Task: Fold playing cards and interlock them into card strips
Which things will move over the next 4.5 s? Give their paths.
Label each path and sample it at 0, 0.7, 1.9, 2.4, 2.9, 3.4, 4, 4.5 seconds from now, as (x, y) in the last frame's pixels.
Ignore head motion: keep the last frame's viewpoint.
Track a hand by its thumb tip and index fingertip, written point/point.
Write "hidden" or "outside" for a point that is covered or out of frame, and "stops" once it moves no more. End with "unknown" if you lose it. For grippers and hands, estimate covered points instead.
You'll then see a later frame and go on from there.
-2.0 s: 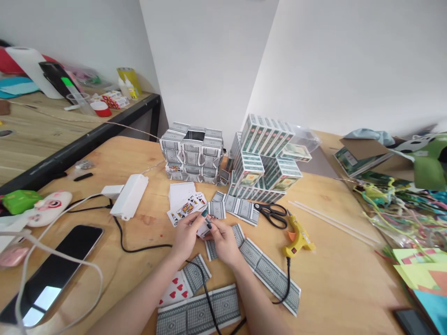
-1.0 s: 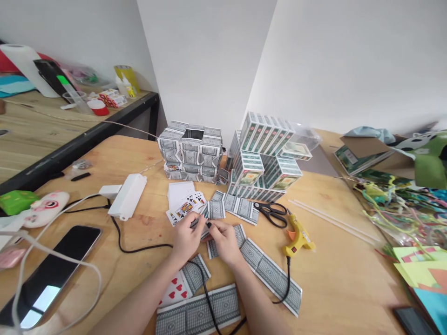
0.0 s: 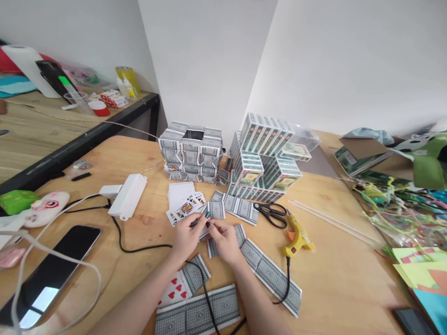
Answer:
folded playing card: (205, 227) (208, 215) (216, 225) (212, 224) (210, 220) (220, 215) (218, 220) (215, 217)
left hand: (206, 218)/(208, 220) (205, 215)/(206, 208) (209, 222)/(217, 216) (205, 218)/(212, 212) (201, 216)/(203, 209) (199, 213)/(197, 209) (218, 233)/(216, 208) (206, 224)/(208, 207)
right hand: (208, 224)/(201, 231) (210, 220)/(210, 223) (217, 226)/(207, 226) (217, 221)/(211, 227) (217, 216)/(206, 220) (228, 215)/(220, 214) (221, 218)/(221, 206) (212, 221)/(218, 207)

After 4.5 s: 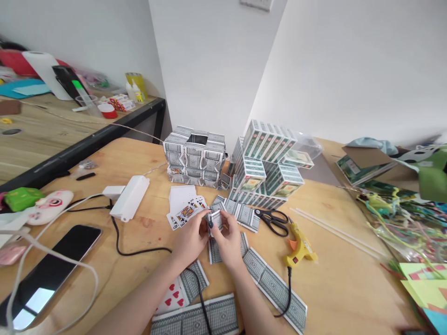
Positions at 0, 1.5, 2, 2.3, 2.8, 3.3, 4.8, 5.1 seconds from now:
left hand: (206, 229)/(209, 212) (208, 235)/(212, 212) (213, 233)/(213, 212) stops

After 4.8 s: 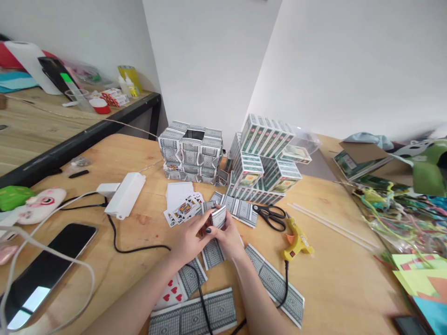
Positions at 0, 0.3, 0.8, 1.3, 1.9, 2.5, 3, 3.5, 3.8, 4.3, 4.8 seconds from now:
left hand: (214, 230)/(213, 210) (213, 230)/(213, 210) (209, 220)/(207, 199) (208, 223)/(211, 205) (211, 230)/(214, 208) (205, 225)/(211, 206) stops
right hand: (208, 229)/(215, 207) (209, 227)/(216, 208) (209, 231)/(221, 206) (207, 230)/(224, 203) (214, 230)/(219, 205) (217, 218)/(209, 224) (217, 218)/(214, 230) (216, 219)/(215, 234) (217, 219)/(216, 233) (212, 223)/(208, 214) (213, 224)/(209, 215)

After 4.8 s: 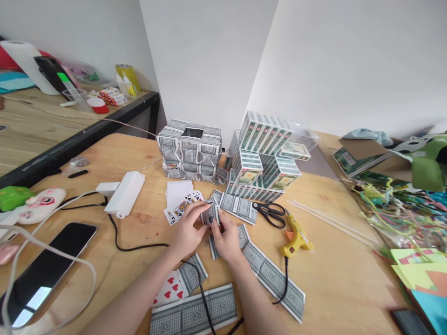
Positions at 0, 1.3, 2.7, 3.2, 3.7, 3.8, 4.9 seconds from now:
folded playing card: (211, 216) (205, 220) (193, 209) (193, 211) (194, 210) (194, 212) (202, 209)
folded playing card: hidden hidden (220, 210) (220, 210) (213, 215) (214, 217) (228, 205)
left hand: (205, 222)/(211, 207) (198, 212)/(200, 218) (189, 215)/(191, 196) (193, 212)/(196, 202) (193, 211)/(199, 206) (193, 211)/(199, 206) (207, 217)/(200, 200)
right hand: (213, 221)/(209, 213) (209, 224)/(215, 238) (226, 210)/(237, 198) (233, 210)/(230, 205) (206, 223)/(215, 203) (208, 222)/(217, 204) (226, 211)/(233, 202)

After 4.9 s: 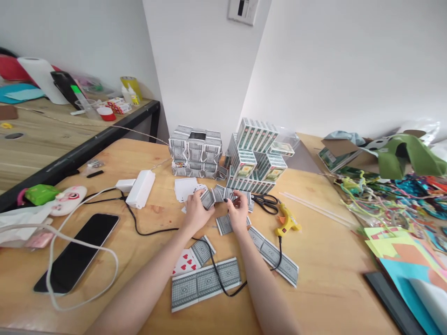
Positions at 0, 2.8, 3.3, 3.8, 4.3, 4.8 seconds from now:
folded playing card: (207, 199) hidden (200, 206) stops
long card strip: (206, 283) (206, 283) (204, 281) (221, 210) (217, 214) (205, 217)
long card strip: (273, 255) (273, 255) (266, 252) (261, 217) (227, 214) (210, 214)
folded playing card: (230, 195) hidden (220, 205) stops
left hand: (212, 206)/(206, 192) (173, 269)/(173, 255) (233, 278)/(234, 264) (215, 193)/(219, 196) (222, 195)/(224, 195) (214, 199)/(221, 197)
right hand: (228, 199)/(234, 193) (237, 196)/(237, 190) (261, 245)/(258, 230) (262, 210)/(261, 211) (228, 197)/(229, 200) (213, 221)/(208, 226)

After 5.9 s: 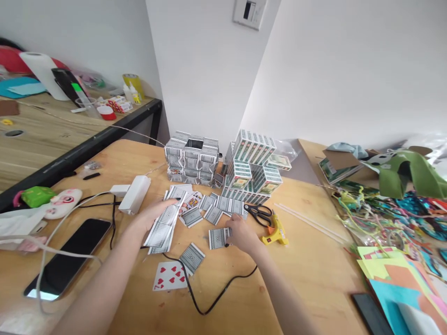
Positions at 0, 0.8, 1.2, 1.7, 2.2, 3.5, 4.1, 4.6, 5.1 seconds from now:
long card strip: (161, 223) (159, 229) (159, 229) (159, 229) (159, 229) (157, 248) (160, 203) (157, 206) (152, 209)
long card strip: (168, 221) (172, 224) (172, 224) (172, 224) (172, 224) (167, 231) (167, 216) (155, 223) (153, 220)
short card strip: (221, 238) (227, 207) (219, 215) (217, 220) (219, 224) (174, 215) (166, 216) (155, 226) (154, 222)
left hand: (181, 202)/(185, 205) (176, 201)/(169, 185) (211, 208)/(211, 202) (207, 214)/(208, 207) (206, 228)/(214, 211) (174, 221)/(175, 214) (173, 214)/(160, 203) (162, 207)/(152, 195) (181, 227)/(184, 211)
right hand: (230, 238)/(227, 230) (232, 213)/(235, 209) (223, 212)/(224, 207) (223, 215)/(223, 216) (227, 230)/(225, 220) (176, 235)/(174, 231) (171, 242)/(175, 212) (195, 240)/(190, 236) (213, 226)/(218, 210)

